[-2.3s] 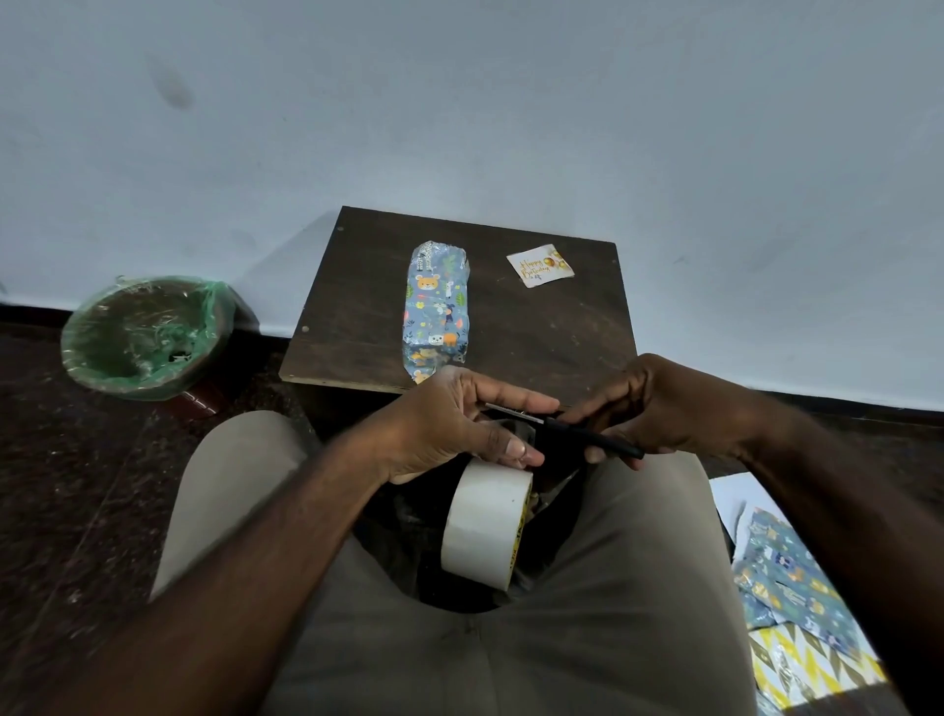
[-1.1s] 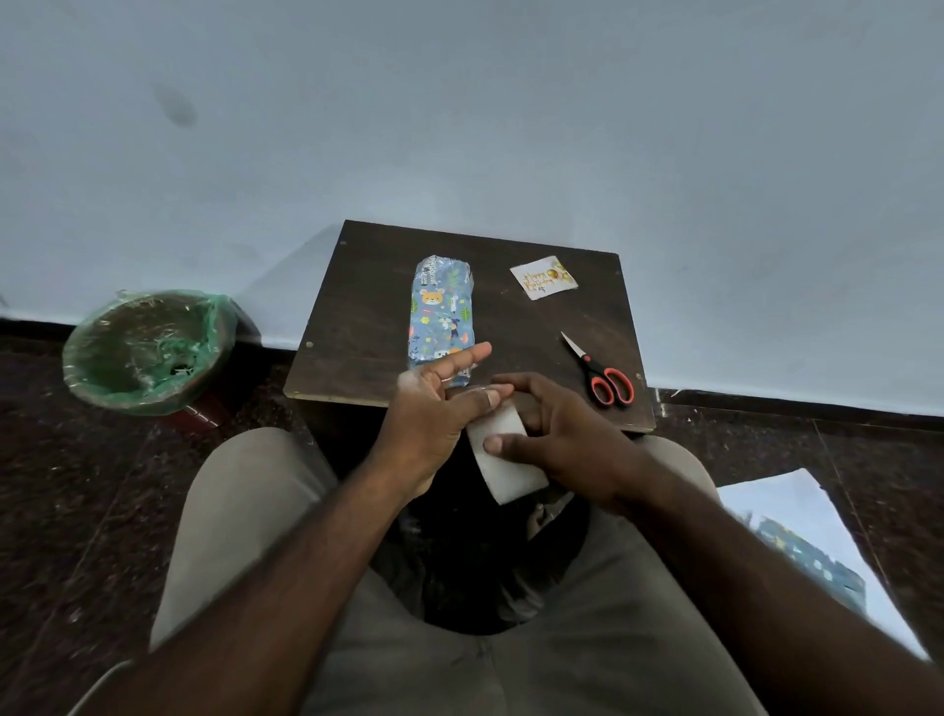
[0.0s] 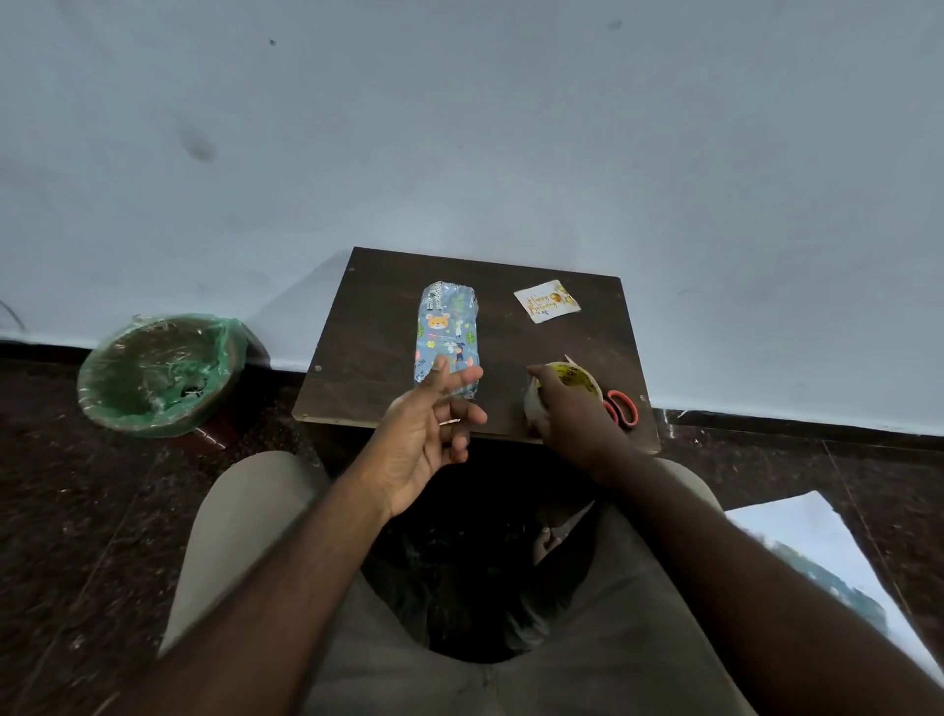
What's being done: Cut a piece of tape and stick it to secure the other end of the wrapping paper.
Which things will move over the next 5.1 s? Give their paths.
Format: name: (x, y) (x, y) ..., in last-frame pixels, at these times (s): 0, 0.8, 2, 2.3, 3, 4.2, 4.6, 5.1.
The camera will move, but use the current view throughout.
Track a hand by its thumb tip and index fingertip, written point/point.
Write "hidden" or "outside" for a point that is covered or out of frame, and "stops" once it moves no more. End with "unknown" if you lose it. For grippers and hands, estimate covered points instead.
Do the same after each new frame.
piece of clear tape: hidden (514, 386) (492, 390) (489, 406) (481, 383) (451, 400) (449, 403) (459, 403)
left hand: (446, 362)/(483, 375) (430, 352)/(524, 400) (487, 392)/(492, 381) (486, 414)/(497, 406) (438, 376)/(431, 348) (440, 387)/(437, 359) (444, 378)/(442, 367) (439, 385)/(442, 363)
right hand: (533, 416)/(528, 365) (513, 401)/(511, 401) (512, 377)/(483, 401) (496, 416)/(490, 405) (484, 400)/(491, 381) (452, 406)/(451, 405) (451, 414)/(449, 415) (462, 412)/(469, 406)

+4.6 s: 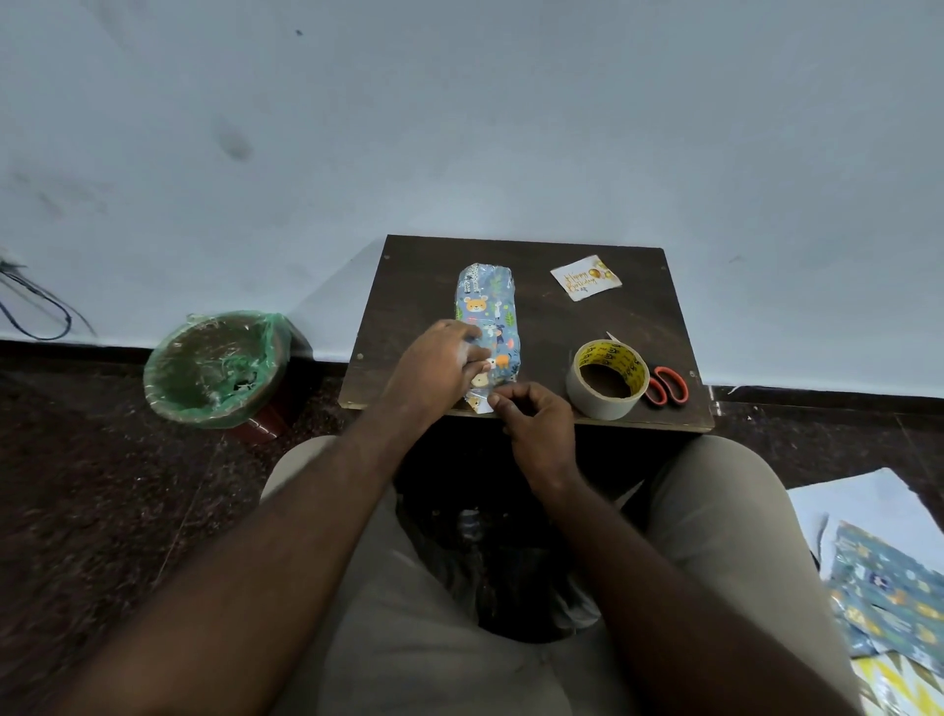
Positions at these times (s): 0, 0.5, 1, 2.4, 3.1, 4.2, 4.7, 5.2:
piece of clear tape: (491, 385) (501, 385) (510, 371) (490, 384) hidden hidden hidden hidden
left hand: (485, 361)/(481, 350) (480, 368)/(482, 346) (476, 373)/(481, 351) (476, 377)/(480, 349) (436, 384)/(460, 354) (464, 388)/(468, 346) (470, 374)/(472, 339) (469, 373)/(469, 342)
right hand: (493, 397)/(492, 397) (504, 394)/(511, 388) (503, 374)/(529, 368) (501, 387)/(502, 390) (479, 393)/(480, 393) (483, 379)/(484, 378) (488, 372)/(491, 373) (486, 370)/(488, 372)

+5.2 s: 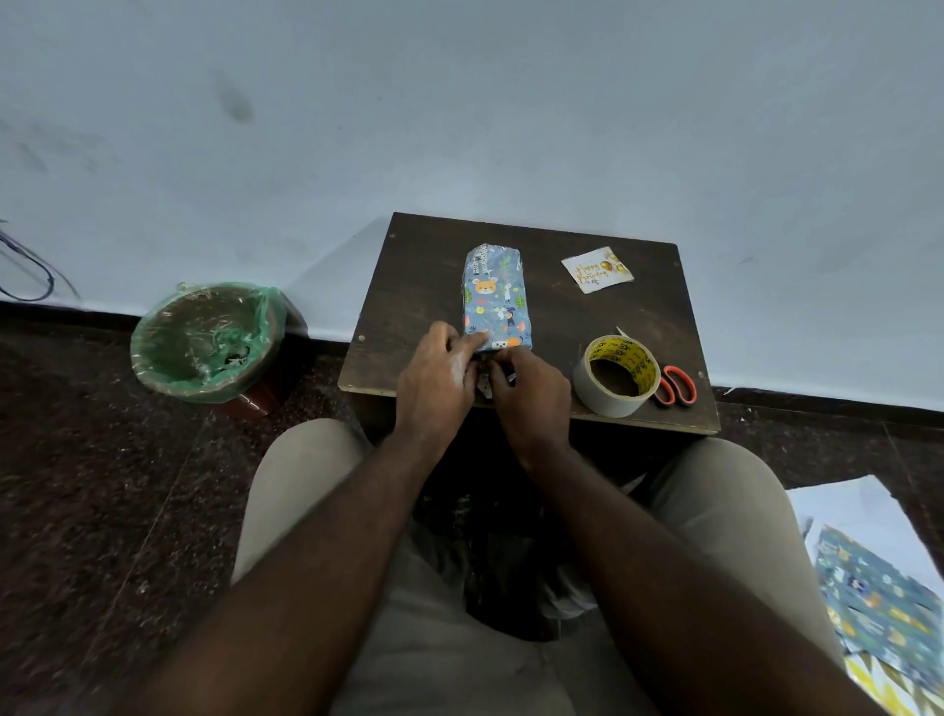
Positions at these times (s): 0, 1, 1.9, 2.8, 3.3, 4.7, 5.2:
left hand: (475, 362)/(476, 330) (473, 360)/(481, 333) (470, 359)/(480, 334) (468, 366)/(480, 336) (460, 392)/(487, 328) (444, 368)/(428, 337) (469, 359)/(478, 344)
right hand: (493, 360)/(494, 362) (502, 359)/(507, 356) (517, 345)/(523, 344) (512, 356)/(526, 338) (483, 410)/(483, 379) (484, 352)/(470, 322) (524, 377)/(530, 348)

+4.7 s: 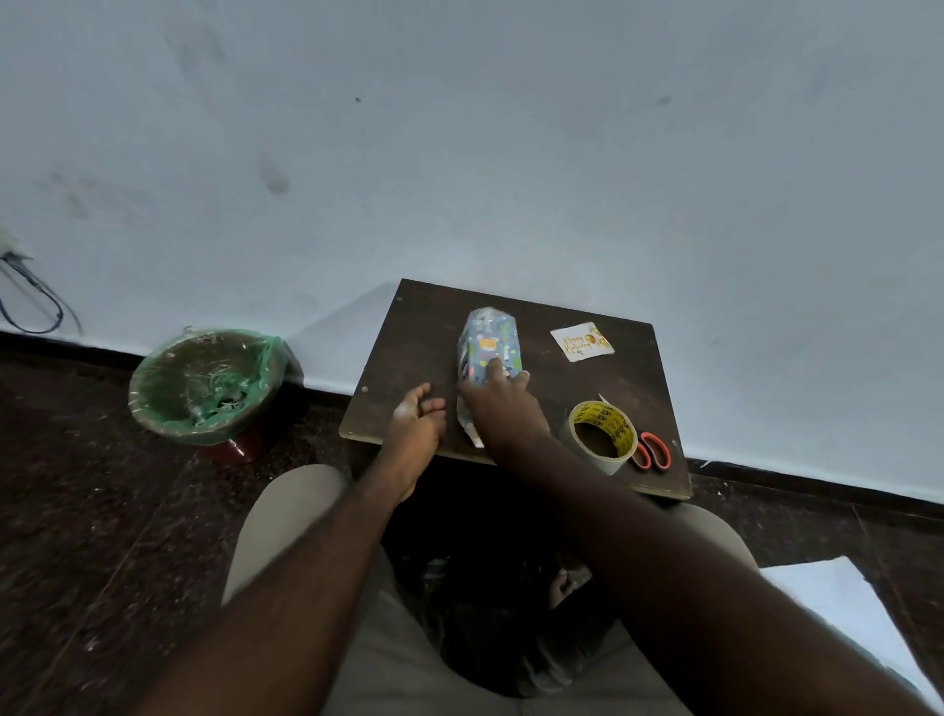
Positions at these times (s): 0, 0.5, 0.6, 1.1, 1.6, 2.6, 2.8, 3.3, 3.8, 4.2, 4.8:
roll of clear tape with yellow core: (600, 435) (600, 435) (600, 435) (600, 435) (600, 435) (600, 435) (597, 429) (562, 445) (567, 489) (568, 497) (575, 550)
gift box wrapped in blue animal-print paper: (490, 360) (494, 374) (486, 376) (482, 380) (482, 377) (493, 384) stops
left hand: (440, 421)/(426, 392) (465, 414)/(474, 400) (476, 415)/(478, 404) (476, 434)/(472, 400) (472, 432)/(471, 392) (482, 402)/(466, 381) (531, 416)/(526, 409) (557, 454)/(531, 399) (566, 493)/(560, 417) (567, 490)/(556, 424) (596, 513)/(598, 503)
right hand: (479, 409)/(467, 381) (513, 434)/(520, 408) (520, 438)/(512, 405) (498, 425)/(495, 402) (498, 438)/(496, 408) (556, 432)/(554, 411) (570, 452)/(575, 436) (568, 466)/(565, 460) (579, 461)/(579, 459) (586, 464)/(590, 467) (599, 471)/(613, 448)

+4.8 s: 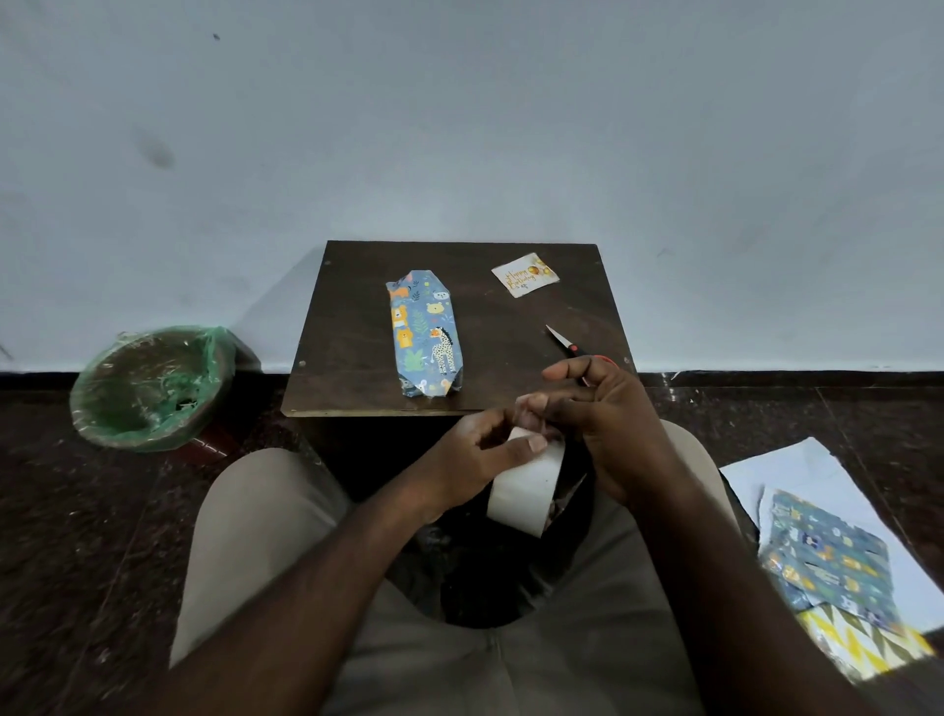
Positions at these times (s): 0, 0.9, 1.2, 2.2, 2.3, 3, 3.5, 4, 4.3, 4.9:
roll of clear tape with yellow core: (525, 483) (548, 522) (549, 528) (518, 486) (524, 489) (514, 476) (501, 479) (500, 487) stops
red and black scissors: (574, 351) (574, 351) (574, 351) (574, 351) (574, 351) (574, 351) (574, 351) (577, 355) (576, 361) (552, 387)
left hand: (540, 443)/(544, 434) (563, 477)/(572, 433) (562, 478)/(578, 443) (529, 434)/(540, 406) (530, 432)/(541, 402) (510, 407)/(509, 383) (513, 419)/(511, 385) (505, 422)/(510, 391) (510, 430)/(513, 393) (507, 429)/(508, 391)
right hand: (535, 402)/(547, 376) (548, 421)/(544, 392) (542, 426)/(538, 399) (507, 473)/(492, 437) (512, 467)/(491, 433) (504, 463)/(491, 421) (575, 374)/(578, 376) (578, 370)/(586, 357) (588, 376)/(594, 368) (574, 410)/(563, 382)

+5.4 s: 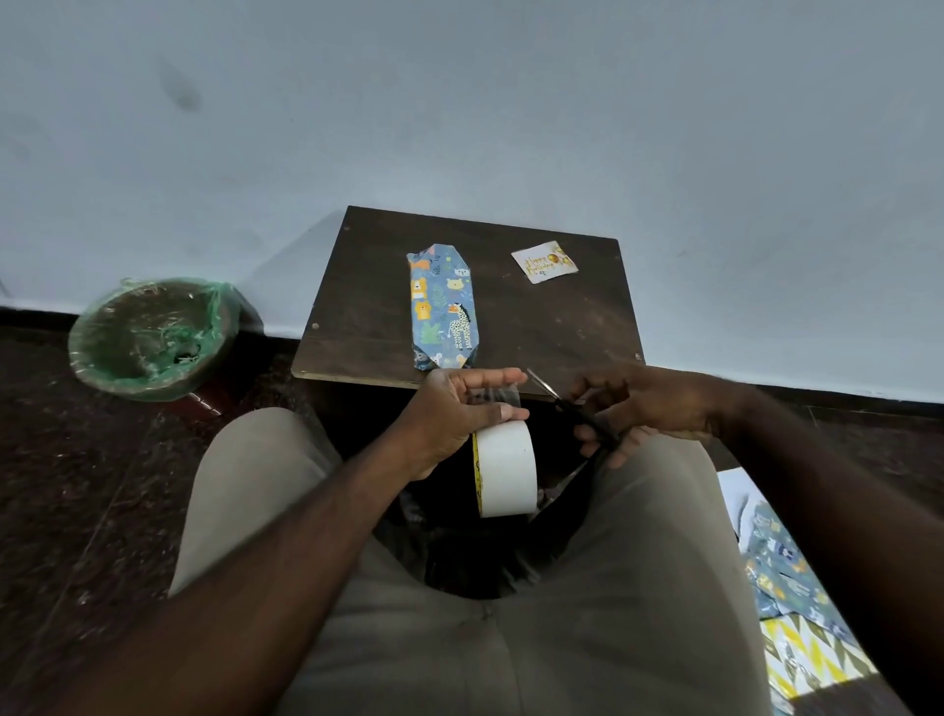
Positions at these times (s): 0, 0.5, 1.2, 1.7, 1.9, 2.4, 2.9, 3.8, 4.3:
roll of clear tape with yellow core: (504, 469) (509, 495) (501, 507) (499, 511) (499, 510) (498, 510) (497, 506) (518, 464) (528, 426)
red and black scissors: (577, 413) (578, 411) (578, 421) (578, 426) (575, 424) (576, 427) (579, 418) (604, 340) (604, 340)
left hand: (526, 412)/(526, 376) (529, 436)/(547, 398) (530, 449)/(552, 414) (529, 453)/(549, 420) (527, 450)/(548, 420) (528, 451)/(549, 418) (524, 449)/(532, 382) (522, 412)/(487, 335) (531, 395)/(498, 360)
right hand: (592, 432)/(562, 414) (595, 424)/(565, 415) (594, 432)/(558, 424) (596, 439)/(558, 429) (597, 438)/(556, 429) (595, 446)/(556, 431) (592, 441)/(560, 423) (520, 418)/(523, 370) (559, 418)/(549, 355)

